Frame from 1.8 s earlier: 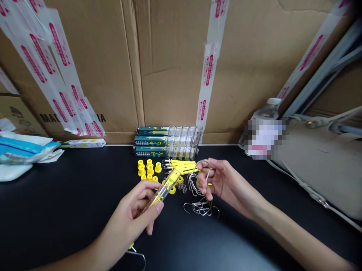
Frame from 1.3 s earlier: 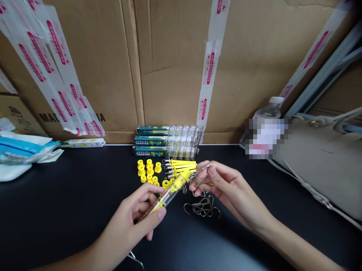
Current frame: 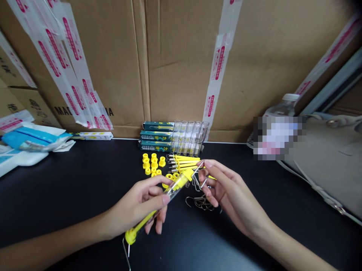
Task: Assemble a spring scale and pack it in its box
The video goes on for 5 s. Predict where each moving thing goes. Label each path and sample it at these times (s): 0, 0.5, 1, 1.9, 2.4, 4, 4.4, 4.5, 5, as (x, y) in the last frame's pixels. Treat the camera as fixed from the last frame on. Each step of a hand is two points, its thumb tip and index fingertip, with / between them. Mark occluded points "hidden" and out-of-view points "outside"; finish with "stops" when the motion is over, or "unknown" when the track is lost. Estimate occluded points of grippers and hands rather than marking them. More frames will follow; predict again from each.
yellow and clear spring scale: (162, 202) (162, 187) (162, 195) (159, 205) (161, 215) (155, 220) (153, 213) (153, 210) (156, 205)
metal D-shaped hanging ring: (199, 174) (206, 174) (200, 183) (197, 188) (196, 190) (193, 199) (193, 198) (194, 199) (195, 192)
left hand: (174, 195)/(174, 189) (185, 179)/(181, 180) (188, 188)/(180, 197) (183, 188)/(178, 210) (164, 212)/(185, 201) (186, 209)/(183, 204) (194, 205)/(194, 203) (194, 199)/(196, 204) (189, 186)/(180, 203)
right hand: (203, 163)/(198, 169) (204, 163)/(204, 170) (194, 176)/(195, 182) (188, 182)/(189, 188) (187, 185)/(189, 192) (208, 199)/(189, 196) (210, 200)/(187, 199) (208, 200)/(189, 203) (189, 187)/(184, 188)

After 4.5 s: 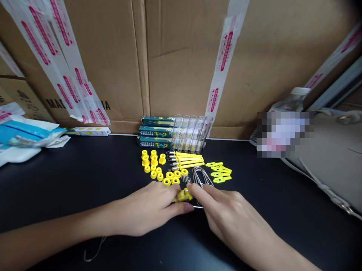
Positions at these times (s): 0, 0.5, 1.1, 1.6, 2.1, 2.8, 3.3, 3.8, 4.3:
yellow and clear spring scale: (152, 212) (155, 206) (162, 220) (157, 216) (160, 221) (156, 216) (155, 226) (156, 220) (157, 223)
metal D-shaped hanging ring: (196, 199) (198, 192) (193, 183) (192, 176) (188, 175) (185, 175) (181, 177) (184, 181) (184, 180)
left hand: (197, 200)/(198, 204) (191, 185)/(181, 203) (190, 180)/(190, 201) (179, 170)/(183, 203) (170, 176)/(183, 204) (167, 172)/(172, 206) (172, 170)/(171, 213) (172, 171)/(171, 210) (173, 174)/(171, 215)
right hand: (211, 200)/(191, 203) (191, 187)/(185, 187) (191, 176)/(184, 169) (187, 166)/(180, 179) (182, 166)/(180, 183) (185, 178)/(184, 175) (185, 176)/(181, 196) (185, 175)/(190, 197) (187, 181)/(196, 198)

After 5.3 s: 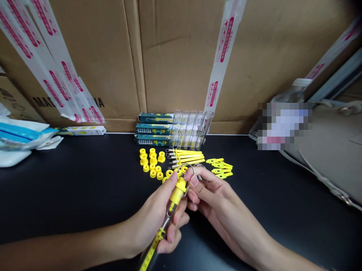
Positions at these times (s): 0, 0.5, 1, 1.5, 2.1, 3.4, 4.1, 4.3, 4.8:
yellow and clear spring scale: (163, 227) (162, 225) (170, 212) (170, 212) (194, 181) (205, 181) (184, 164) (181, 162) (179, 162)
metal D-shaped hanging ring: (186, 175) (185, 176) (196, 166) (198, 168) (225, 148) (229, 135) (231, 150) (227, 159) (229, 162)
left hand: (175, 173)/(179, 218) (172, 175)/(176, 225) (188, 174)/(195, 197) (186, 176)/(190, 201) (188, 178)/(201, 204) (213, 240)/(210, 203) (159, 178)/(153, 182) (145, 162)/(142, 167) (135, 157)/(133, 161)
right hand: (188, 177)/(186, 187) (185, 175)/(176, 160) (202, 161)/(192, 151) (192, 177)/(191, 156) (220, 149)/(217, 135) (226, 145)/(214, 131) (215, 154)/(209, 137) (206, 163)/(200, 150) (207, 173)/(201, 159)

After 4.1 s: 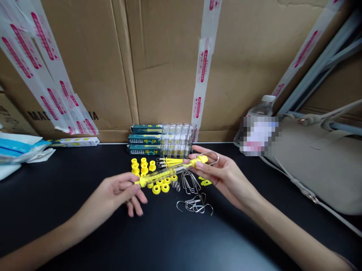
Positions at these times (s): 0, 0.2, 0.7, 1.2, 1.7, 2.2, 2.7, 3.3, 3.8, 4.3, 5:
yellow and clear spring scale: (171, 172) (168, 171) (167, 170) (167, 177) (163, 178) (161, 198) (158, 209) (155, 221) (152, 216) (152, 219) (158, 211)
metal D-shaped hanging ring: (210, 158) (207, 166) (208, 169) (202, 179) (205, 178) (204, 205) (200, 219) hidden hidden hidden hidden
long green and white product box: (147, 129) (147, 129) (147, 129) (147, 129) (147, 129) (147, 129) (147, 129) (147, 129) (147, 129) (147, 126) (128, 132)
left hand: (148, 185)/(143, 190) (136, 172)/(133, 177) (127, 167)/(125, 171) (139, 180)/(136, 177) (136, 183)/(129, 172) (131, 202)/(140, 185) (130, 210)/(139, 201) (126, 219)/(129, 212) (146, 121)/(148, 115) (157, 129)/(158, 121) (116, 152)/(107, 141)
right hand: (196, 163)/(193, 147) (189, 170)/(186, 159) (190, 180)/(187, 167) (188, 180)/(180, 173) (187, 181)/(183, 173) (185, 207)/(179, 198) (179, 217)/(170, 205) (169, 235)/(166, 222) (168, 229)/(169, 217) (168, 233)/(165, 211) (177, 216)/(176, 209)

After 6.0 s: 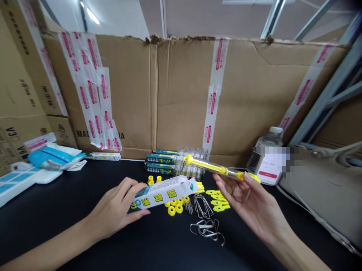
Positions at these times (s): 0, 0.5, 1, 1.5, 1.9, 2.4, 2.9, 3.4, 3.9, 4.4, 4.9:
yellow and clear spring scale: (219, 169) (226, 166) (225, 171) (225, 176) (220, 177) (223, 174) (220, 180) (210, 185) (190, 194) (189, 190) (189, 190)
metal D-shaped hanging ring: (242, 191) (251, 181) (244, 182) (244, 186) (239, 186) (240, 185) (233, 189) (225, 192) (216, 196) (224, 177) (223, 184)
long green and white product box: (156, 195) (153, 199) (145, 191) (146, 202) (144, 201) (140, 202) (139, 199) (138, 202) stops
left hand: (144, 206)/(146, 186) (138, 200)/(147, 188) (139, 193)/(140, 182) (144, 203)/(150, 187) (148, 202)/(153, 191) (145, 206)/(149, 192) (146, 203)/(147, 188) (144, 203)/(149, 190) (147, 208)/(153, 193) stops
right hand: (241, 173)/(238, 177) (245, 167)/(242, 176) (243, 171)/(243, 175) (244, 176)/(244, 177) (239, 176)/(241, 180) (239, 175)/(242, 177) (236, 179)/(235, 176) (221, 184)/(220, 181) (207, 192)/(201, 183) (217, 182)/(220, 165) (215, 188)/(215, 173)

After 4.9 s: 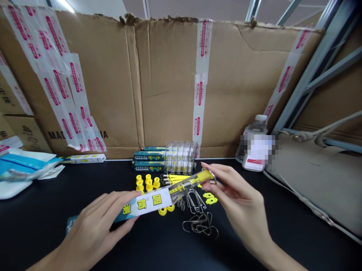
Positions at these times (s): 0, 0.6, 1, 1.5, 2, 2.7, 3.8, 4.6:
yellow and clear spring scale: (178, 188) (181, 189) (179, 194) (184, 200) (180, 201) (184, 196) hidden hidden
metal D-shaped hanging ring: (213, 177) (192, 185) (186, 192) hidden hidden hidden hidden hidden
long green and white product box: (123, 210) (123, 209) (125, 212) (128, 215) (126, 215) (129, 216) (135, 214) (157, 209)
left hand: (133, 214)/(139, 195) (133, 214)/(137, 195) (134, 217)/(139, 198) (135, 218)/(141, 201) (135, 219)/(141, 201) (136, 217)/(145, 200) (142, 214)/(151, 198) (157, 224)/(161, 203)
right hand: (205, 182)/(204, 166) (198, 189)/(200, 164) (192, 195)/(195, 177) (186, 204)/(190, 195) (186, 205)/(188, 201) (187, 194)/(184, 190) (188, 211)/(187, 201) (196, 213)/(202, 190)

